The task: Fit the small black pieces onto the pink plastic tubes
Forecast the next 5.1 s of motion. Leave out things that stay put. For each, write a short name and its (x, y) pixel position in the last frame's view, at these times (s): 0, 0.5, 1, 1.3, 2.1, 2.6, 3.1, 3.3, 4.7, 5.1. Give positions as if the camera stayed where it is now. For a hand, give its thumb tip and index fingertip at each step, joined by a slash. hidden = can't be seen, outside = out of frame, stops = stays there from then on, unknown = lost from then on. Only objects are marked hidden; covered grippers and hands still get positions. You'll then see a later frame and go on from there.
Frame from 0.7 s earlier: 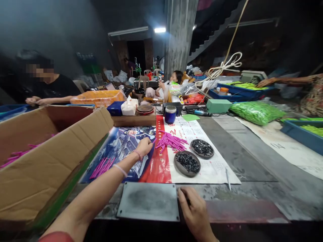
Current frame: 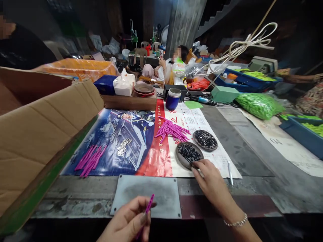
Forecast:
pink plastic tube: (148, 207) (150, 208) (159, 205) (160, 213) (157, 241) (156, 238) (151, 240) (148, 232) hidden hidden
small black piece: hidden hidden hidden (187, 193) (162, 239) (162, 235) hidden hidden hidden hidden
left hand: (148, 212)/(153, 210) (150, 212)/(158, 212) (154, 210)/(163, 214) (155, 219)/(166, 209) (149, 240)/(155, 241) (145, 237)/(152, 236) (144, 240)/(150, 234) outside/(149, 232) unknown
right hand: (193, 166)/(191, 164) (194, 169)/(192, 165) (191, 168)/(190, 169) (187, 192)/(186, 190) outside (164, 232)/outside (155, 230)/outside (148, 228)/outside (125, 156)/(126, 160) (140, 208)/(132, 216)

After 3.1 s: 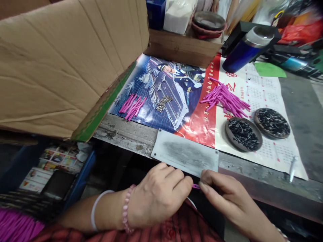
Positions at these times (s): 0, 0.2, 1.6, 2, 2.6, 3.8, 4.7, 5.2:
pink plastic tube: (195, 186) (192, 179) hidden hidden (197, 171) (197, 170) (202, 172) hidden
right hand: (200, 181)/(213, 196) (193, 177)/(204, 193) (165, 110)/(166, 113) (188, 159)/(182, 163) (222, 185)/(209, 175) (200, 175)/(200, 173) (208, 174)/(202, 177) unknown

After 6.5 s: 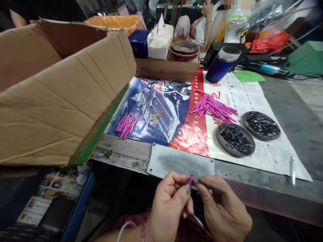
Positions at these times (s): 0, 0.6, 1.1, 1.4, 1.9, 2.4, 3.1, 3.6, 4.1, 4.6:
pink plastic tube: (190, 182) (190, 182) (191, 183) (194, 186) (190, 187) (190, 188) (192, 189) (193, 188) (203, 195) (204, 196)
small black piece: (192, 175) (191, 177) (193, 179) (195, 182) (191, 183) hidden hidden hidden (204, 191) hidden
tiny metal pin: (196, 184) (195, 185) (194, 185) (194, 186) (193, 188) hidden hidden (196, 190) (206, 197) hidden
left hand: (192, 183)/(191, 184) (189, 185)/(190, 184) (189, 186)/(191, 188) (189, 189)/(194, 192) (184, 190)/(189, 195) (184, 189)/(188, 196) (186, 194)/(193, 196) (185, 193)/(195, 193) (199, 199)/(204, 204) (198, 206)/(207, 213)
right hand: (198, 183)/(199, 183) (194, 186)/(196, 184) (193, 188)/(194, 186) (195, 190)/(196, 187) (190, 187)/(191, 191) (192, 184)/(189, 190) (195, 186)/(195, 208) (193, 189)/(188, 190) (202, 197)/(204, 207) (206, 197)/(202, 208)

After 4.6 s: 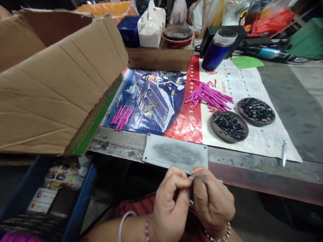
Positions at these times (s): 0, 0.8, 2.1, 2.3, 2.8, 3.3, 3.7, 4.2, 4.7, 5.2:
pink plastic tube: (192, 177) hidden (186, 175) (186, 176) (184, 178) (185, 175) (188, 176) stops
left hand: (186, 186)/(193, 191) (178, 183)/(183, 184) (180, 180)/(186, 182) (179, 180)/(183, 183) (180, 183)/(183, 186) (178, 181)/(184, 180) (180, 180)/(188, 180) (183, 181)/(186, 184) stops
right hand: (194, 178)/(190, 188) (185, 174)/(185, 197) (187, 176)/(185, 178) (188, 173)/(185, 183) (188, 170)/(185, 184) (183, 176)/(182, 181) (188, 179)/(184, 180) (187, 179)/(184, 183) (189, 176)/(186, 180) (190, 175)/(188, 183)

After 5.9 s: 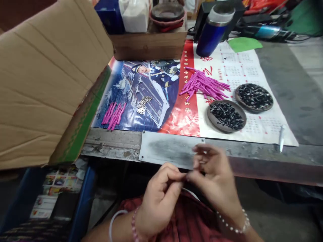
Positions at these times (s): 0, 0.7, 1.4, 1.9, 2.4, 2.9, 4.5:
pink plastic tube: (186, 177) (184, 166) (181, 157) (180, 172) (179, 175) (180, 175) hidden
small black piece: hidden hidden (183, 154) (181, 168) hidden hidden hidden
left hand: (178, 180)/(184, 182) (173, 151)/(181, 154) (178, 160)/(180, 161) (177, 174)/(181, 170) (171, 183)/(179, 183) (173, 182)/(181, 181) (183, 184)/(184, 179)
right hand: (192, 165)/(204, 148) (228, 160)/(220, 153) (193, 170)/(190, 167) (185, 168)/(182, 177) (184, 170)/(184, 178) (184, 170)/(187, 181) (186, 174)/(187, 177)

